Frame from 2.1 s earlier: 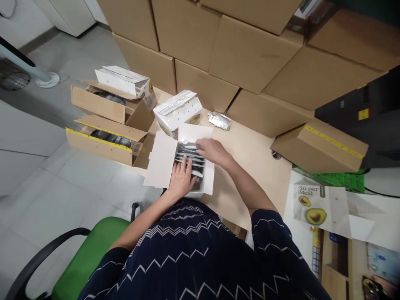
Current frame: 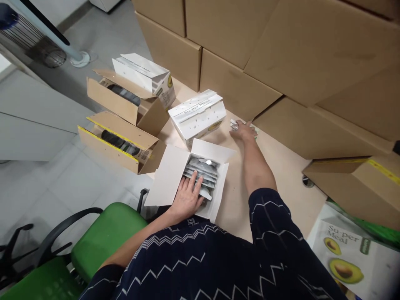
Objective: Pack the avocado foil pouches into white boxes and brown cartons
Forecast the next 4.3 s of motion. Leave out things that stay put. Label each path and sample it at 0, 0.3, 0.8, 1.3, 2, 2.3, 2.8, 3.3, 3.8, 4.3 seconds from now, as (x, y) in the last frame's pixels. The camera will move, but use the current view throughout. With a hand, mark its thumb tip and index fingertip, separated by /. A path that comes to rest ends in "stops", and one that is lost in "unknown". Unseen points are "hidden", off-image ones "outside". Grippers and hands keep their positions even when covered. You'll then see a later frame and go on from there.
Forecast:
silver avocado foil pouch: (241, 127) (240, 157) (251, 185) (210, 203) (199, 167) (197, 162) (203, 160) (207, 175) (211, 181) (205, 180)
silver avocado foil pouch: (244, 132) (247, 166) (236, 242) stops
left hand: (201, 196)/(202, 177) (201, 196)/(202, 176) (197, 199)/(198, 181) (194, 201)/(198, 192) (200, 193)/(199, 179) (200, 193)/(199, 179) (200, 194)/(200, 180) (195, 193)/(197, 188) (201, 190)/(195, 183) (205, 190)/(199, 169)
right hand: (231, 132)/(238, 124) (231, 161)/(234, 150) (255, 186)/(252, 180) (220, 212)/(212, 207) (208, 167)/(204, 165) (201, 163)/(200, 161) (209, 163)/(208, 160) (220, 181)/(217, 182) (223, 187)/(223, 192) (218, 184)/(214, 186)

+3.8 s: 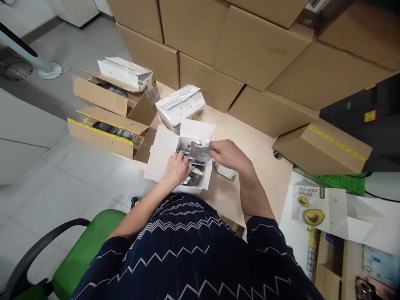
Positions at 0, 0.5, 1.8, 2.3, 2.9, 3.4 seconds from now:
silver avocado foil pouch: (199, 151) (194, 152) (189, 147) (192, 149) hidden hidden
silver avocado foil pouch: (225, 171) (225, 171) (225, 171) (225, 171) (230, 154) hidden
left hand: (193, 166)/(187, 163) (197, 167)/(189, 150) (189, 160)/(189, 161) (208, 194)/(208, 172) (192, 189)/(209, 180) (176, 194)/(185, 187)
right hand: (210, 151)/(210, 156) (206, 151)/(203, 155) (193, 156)/(193, 159) (225, 141)/(224, 142) (221, 153)/(228, 149) (223, 139)/(218, 138)

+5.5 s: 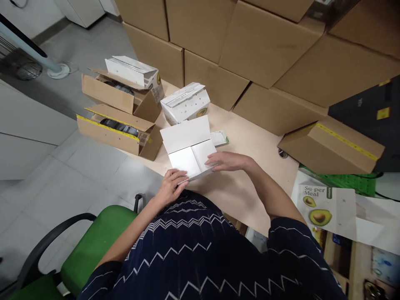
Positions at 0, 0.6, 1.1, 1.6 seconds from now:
left hand: (187, 182)/(189, 179) (184, 173)/(159, 148) (180, 183)/(182, 170) (180, 185)/(183, 168)
right hand: (211, 170)/(206, 166) (209, 161)/(212, 135) (220, 165)/(213, 155) (216, 161)/(213, 158)

